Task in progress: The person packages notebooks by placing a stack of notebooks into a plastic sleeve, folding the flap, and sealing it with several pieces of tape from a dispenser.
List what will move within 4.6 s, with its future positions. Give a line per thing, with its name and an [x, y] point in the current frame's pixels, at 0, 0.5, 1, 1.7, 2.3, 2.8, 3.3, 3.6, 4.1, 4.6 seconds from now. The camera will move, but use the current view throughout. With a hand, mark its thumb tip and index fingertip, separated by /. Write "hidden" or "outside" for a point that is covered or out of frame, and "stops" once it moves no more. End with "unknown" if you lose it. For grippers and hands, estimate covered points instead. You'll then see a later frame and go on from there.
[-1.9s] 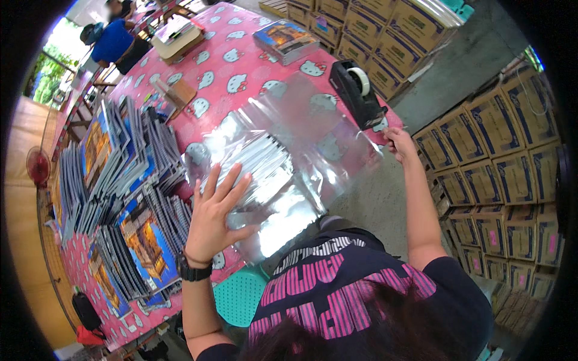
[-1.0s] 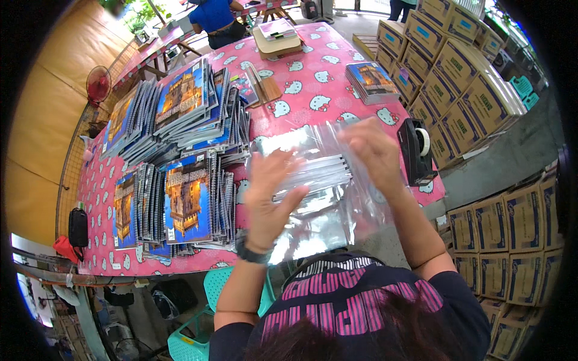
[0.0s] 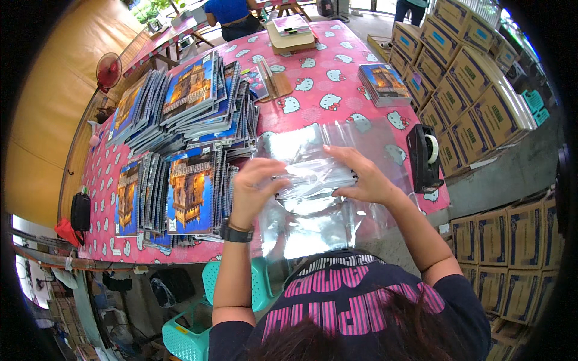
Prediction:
plastic-wrapped stack of spiral notebooks: [316, 178] [310, 181] [306, 179] [314, 183] [319, 184] [318, 187] [319, 176] [319, 166] [318, 192] [318, 193]
piece of clear tape: hidden hidden hidden hidden [429, 195] [309, 169] hidden hidden hidden hidden
left hand: [284, 178]/[284, 167] [300, 203]/[302, 173] [295, 186]/[285, 176] [295, 174]/[289, 172] [296, 174]/[290, 173] [303, 178]/[294, 174] [328, 192]/[313, 145] [281, 196]/[260, 153] [290, 149]/[289, 144] [288, 132]/[279, 132]
right hand: [336, 194]/[326, 152] [333, 195]/[317, 166] [323, 187]/[330, 180] [409, 151]/[413, 154] [426, 197]/[426, 201] [310, 171]/[322, 158] [360, 188]/[359, 193] [354, 186]/[342, 168] [353, 160]/[349, 141] [357, 183]/[356, 174]

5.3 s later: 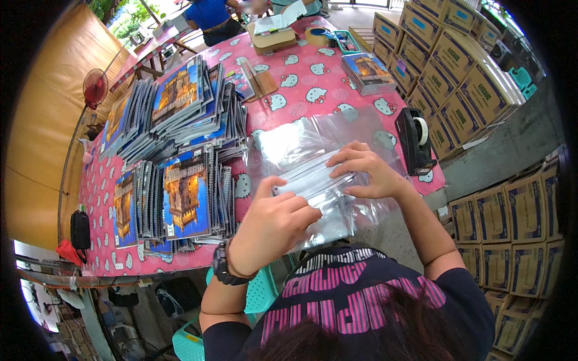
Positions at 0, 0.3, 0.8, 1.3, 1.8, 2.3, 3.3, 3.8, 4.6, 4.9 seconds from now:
piece of clear tape: hidden hidden hidden [437, 149] [423, 189] [312, 180] hidden hidden hidden hidden
left hand: [305, 222]/[311, 210] [294, 219]/[284, 193] [308, 234]/[314, 190] [299, 227]/[318, 188] [304, 226]/[322, 187] [304, 231]/[324, 190] [295, 160]/[292, 158] [276, 157]/[273, 151] [275, 150]/[273, 145] [265, 137]/[264, 133]
right hand: [350, 193]/[336, 177] [354, 202]/[327, 187] [357, 211]/[319, 198] [434, 149]/[434, 155] [418, 184]/[417, 188] [319, 177]/[337, 159] [324, 160]/[319, 140] [318, 165]/[315, 141] [304, 163]/[303, 143] [303, 162]/[298, 144]

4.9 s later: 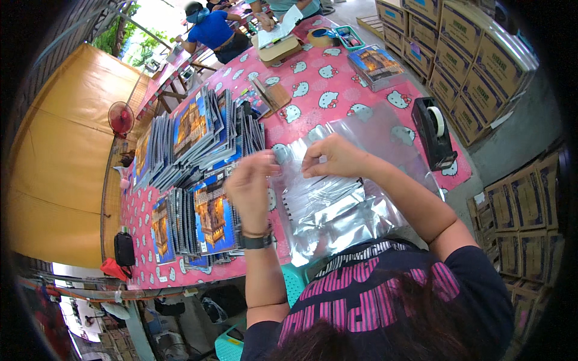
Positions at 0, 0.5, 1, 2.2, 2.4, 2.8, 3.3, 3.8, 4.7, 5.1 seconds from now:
left hand: [264, 164]/[263, 160] [324, 185]/[333, 169] [281, 175]/[272, 170] [315, 228]/[274, 166] [314, 236]/[278, 172] [313, 228]/[296, 176] [312, 230]/[298, 169] [310, 186]/[311, 176] [316, 203]/[310, 198] [311, 183]/[307, 178]
right hand: [308, 180]/[303, 161] [336, 182]/[333, 170] [311, 172]/[303, 156] [334, 137]/[315, 141] [342, 168]/[308, 174] [348, 191]/[310, 174] [341, 186]/[319, 158] [316, 170]/[311, 160] [333, 191]/[330, 185] [322, 176]/[324, 164]

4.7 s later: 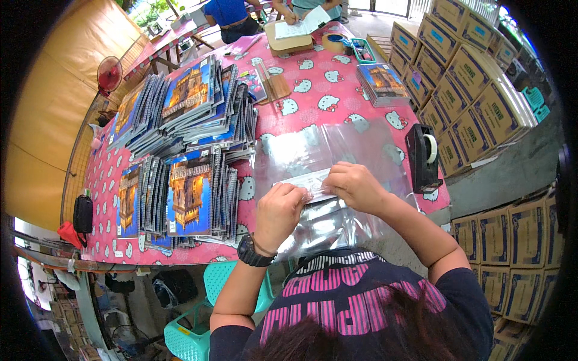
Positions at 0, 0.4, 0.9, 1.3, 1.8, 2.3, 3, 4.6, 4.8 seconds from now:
plastic-wrapped stack of spiral notebooks: [312, 188] [316, 182] [300, 191] [300, 187] [301, 190] [302, 190] [302, 192] [382, 75] [382, 75]
clear plastic sheet: [336, 188] [336, 188] [336, 188] [336, 188] [336, 188] [336, 188] [336, 188] [318, 190] [324, 193]
piece of clear tape: hidden hidden hidden hidden [436, 168] [322, 219] hidden hidden hidden
left hand: [309, 199]/[305, 194] [307, 178]/[302, 172] [303, 225]/[299, 223] [298, 222]/[274, 204] [296, 221]/[273, 204] [297, 221]/[276, 207] [293, 201]/[293, 203] [272, 234]/[246, 223] [280, 222]/[251, 210]
right hand: [328, 191]/[326, 184] [318, 174]/[322, 163] [311, 222]/[314, 216] [317, 206]/[324, 200] [439, 171]/[439, 174] [328, 223]/[333, 220] [308, 228]/[310, 185] [374, 163]/[380, 145] [413, 166]/[429, 155]

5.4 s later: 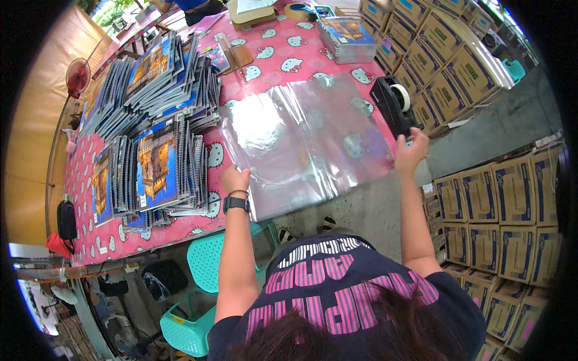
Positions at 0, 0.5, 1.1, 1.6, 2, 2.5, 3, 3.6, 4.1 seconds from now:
stack of spiral notebooks: [157, 167] [157, 167] [157, 167] [163, 163] [195, 166] [213, 192] [293, 149] [292, 137] [326, 136]
clear plastic sheet: [305, 144] [300, 148] [289, 145] stops
left hand: [251, 167]/[243, 163] [235, 179]/[222, 167] [229, 180]/[216, 167] [147, 193]/[149, 189] [160, 205]/[163, 199] [203, 216]/[202, 206] [283, 173]/[247, 136] [290, 167]/[267, 147] [282, 146]/[257, 119]
right hand: [396, 137]/[406, 128] [302, 176]/[299, 152] [272, 152]/[269, 141] [180, 159]/[191, 159] [215, 157]/[216, 159] [245, 191]/[243, 180] [320, 170]/[318, 144] [313, 163]/[311, 147] [360, 128]/[343, 114]

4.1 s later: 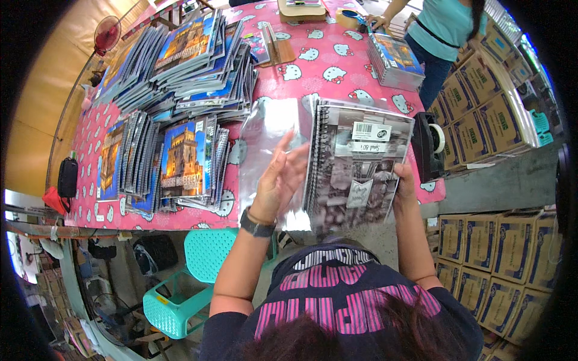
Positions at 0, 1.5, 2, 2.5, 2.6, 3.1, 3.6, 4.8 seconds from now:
stack of spiral notebooks: [358, 167] [331, 170] [319, 154] stops
clear plastic sheet: [303, 167] [303, 167] [320, 167] stops
left hand: [313, 171]/[290, 132] [317, 183]/[300, 154] [308, 151]/[307, 152] [301, 154]/[291, 156] [295, 153]/[277, 145] [318, 164]/[282, 138] [312, 164]/[285, 139] [313, 164]/[287, 140]
right hand: [393, 167]/[377, 145] [342, 181]/[348, 153] [381, 145]/[387, 144] [380, 151]/[384, 149] [382, 166]/[387, 162] [307, 195]/[306, 192] [331, 159]/[335, 139] [338, 143]/[349, 125]

